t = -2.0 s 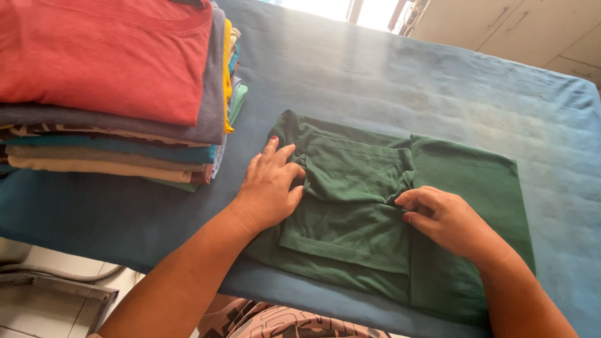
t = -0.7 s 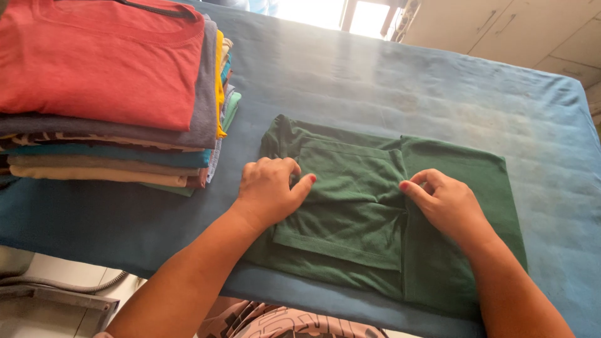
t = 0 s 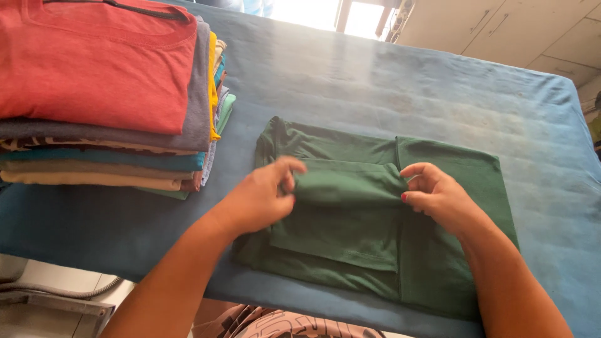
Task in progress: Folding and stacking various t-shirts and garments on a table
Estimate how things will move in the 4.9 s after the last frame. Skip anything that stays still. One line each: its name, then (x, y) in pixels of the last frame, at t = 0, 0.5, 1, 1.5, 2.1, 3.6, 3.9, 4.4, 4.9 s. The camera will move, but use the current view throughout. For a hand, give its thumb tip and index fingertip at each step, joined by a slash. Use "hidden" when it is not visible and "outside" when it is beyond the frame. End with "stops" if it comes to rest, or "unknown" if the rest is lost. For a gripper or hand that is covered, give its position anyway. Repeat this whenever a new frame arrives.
dark green t-shirt: (377, 216) (376, 215) (376, 215) (381, 216) (376, 217) (380, 213) (376, 211) (383, 211) (314, 209)
left hand: (289, 196)/(299, 170) (298, 210)/(303, 181) (309, 236)/(303, 190) (278, 235)/(269, 192) (272, 122)/(274, 110) (336, 203)/(337, 165) (387, 250)/(408, 199) (408, 272)/(425, 226) (278, 130)/(295, 143)
right hand: (407, 196)/(406, 173) (396, 190)/(402, 167) (353, 227)/(357, 184) (339, 261)/(330, 209) (347, 243)/(336, 209) (415, 202)/(423, 169) (500, 232)/(517, 233) (518, 228)/(496, 208) (295, 160)/(307, 129)

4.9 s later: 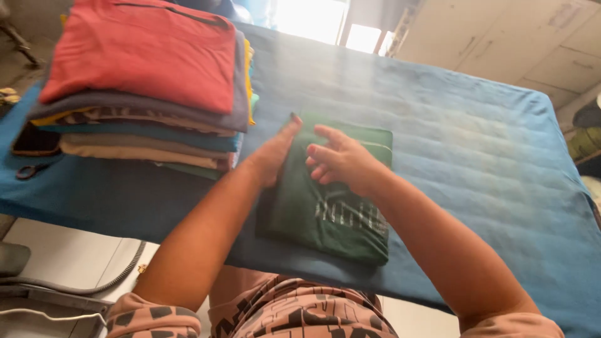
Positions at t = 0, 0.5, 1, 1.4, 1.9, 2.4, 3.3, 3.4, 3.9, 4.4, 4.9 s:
dark green t-shirt: (329, 192) (333, 190) (333, 190) (332, 185) (333, 187) (336, 185) (336, 185) (334, 186) (341, 185) (397, 63) (366, 179)
left hand: (303, 121)/(312, 137) (339, 176)/(333, 148) (337, 143)/(332, 124) (300, 122)/(296, 115) (298, 119)/(292, 97) (328, 182)/(321, 150) (326, 206)/(311, 168) (324, 205)/(307, 168) (325, 202)/(310, 166) (295, 142)/(308, 143) (301, 186)/(296, 145)
right hand: (317, 145)/(325, 122) (343, 180)/(352, 154) (354, 163)/(363, 143) (382, 135)/(389, 134) (375, 135)/(387, 120) (360, 156)/(360, 139) (382, 147)/(389, 148) (381, 158)/(390, 178) (372, 159)/(377, 152) (414, 130)/(398, 109) (391, 211)/(394, 176)

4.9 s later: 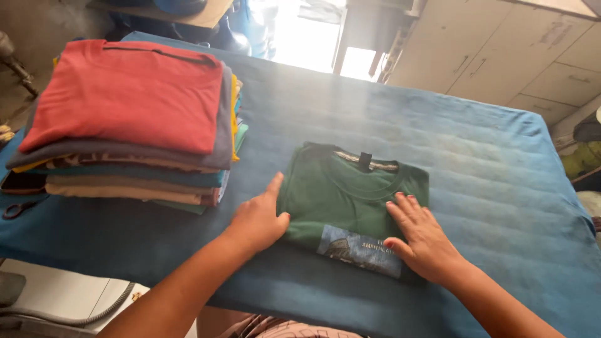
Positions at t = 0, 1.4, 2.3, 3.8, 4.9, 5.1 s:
dark green t-shirt: (355, 207) (469, 145) (476, 154) (499, 201) stops
red t-shirt: (127, 97) (127, 97) (127, 97) (221, 35) (322, 202) (319, 206)
left hand: (290, 213)/(285, 172) (422, 151)/(404, 127) (425, 177)/(424, 178) (292, 165)/(303, 157) (333, 247)/(333, 209) (338, 284)/(336, 234)
right hand: (384, 239)/(387, 202) (487, 142)/(506, 128) (533, 205)/(514, 185) (249, 39)/(244, 24) (362, 226)/(354, 210) (311, 221)/(303, 193)

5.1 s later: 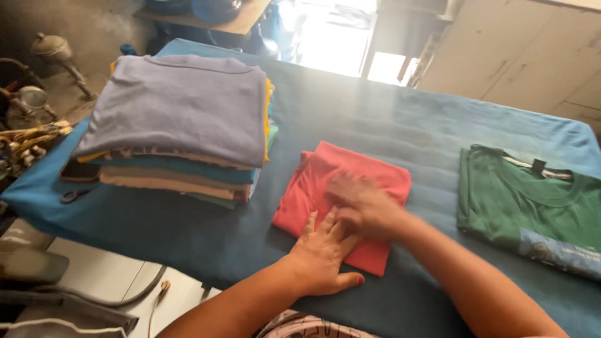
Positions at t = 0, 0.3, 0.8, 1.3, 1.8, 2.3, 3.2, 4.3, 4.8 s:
red t-shirt: (344, 205) (350, 211) (350, 183) (385, 217) (381, 213) stops
left hand: (362, 281)/(361, 233) (316, 220)/(300, 194) (305, 174)/(296, 149) (382, 161)/(386, 140) (336, 249)/(331, 241) (393, 216)/(373, 179) (343, 154)/(341, 151) (375, 179)/(367, 162) (400, 199)/(388, 174)
right hand: (336, 218)/(328, 191) (377, 166)/(385, 158) (353, 228)/(341, 194) (448, 233)/(442, 197) (438, 222)/(438, 215) (403, 201)/(415, 182) (419, 171)/(417, 167) (393, 179)/(398, 164) (399, 177)/(398, 164)

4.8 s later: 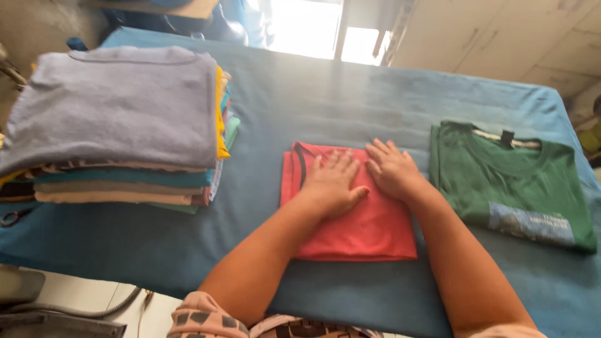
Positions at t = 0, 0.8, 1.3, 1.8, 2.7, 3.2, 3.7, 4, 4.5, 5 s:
left hand: (370, 189)/(358, 163) (377, 204)/(371, 171) (342, 261)/(339, 212) (315, 241)/(305, 200) (286, 242)/(274, 243) (290, 249)/(288, 240) (312, 233)/(308, 221) (313, 223)/(311, 216) (301, 222)/(302, 219) (303, 253)/(295, 208)
right hand: (371, 164)/(371, 150) (379, 155)/(382, 140) (354, 177)/(365, 153) (397, 239)/(412, 195) (351, 231)/(356, 191) (341, 240)/(341, 205) (332, 233)/(326, 230) (330, 236)/(328, 230) (326, 246)/(323, 238) (331, 255)/(331, 210)

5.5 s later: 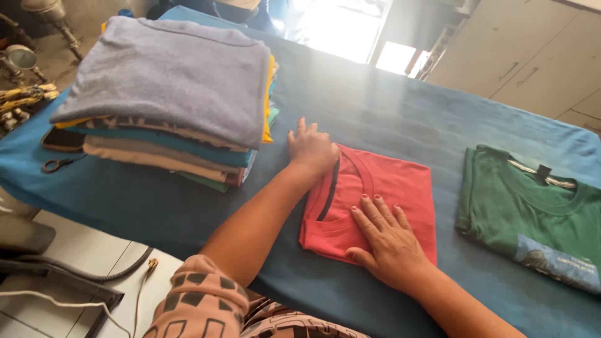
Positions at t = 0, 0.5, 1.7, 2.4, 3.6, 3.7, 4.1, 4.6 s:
red t-shirt: (371, 207) (372, 211) (368, 200) (380, 210) (537, 222) (535, 215) (531, 212) (531, 212)
left hand: (332, 145)/(323, 140) (369, 202)/(363, 170) (308, 129)/(301, 105) (320, 183)/(316, 155) (493, 218)/(480, 174) (484, 206)/(479, 167) (456, 276)/(463, 248) (343, 175)/(346, 174)
right hand: (349, 251)/(355, 210) (391, 208)/(405, 181) (325, 242)/(328, 210) (341, 220)/(343, 192) (583, 271)/outside (588, 279)/outside (497, 248)/(511, 225) (246, 185)/(236, 156)

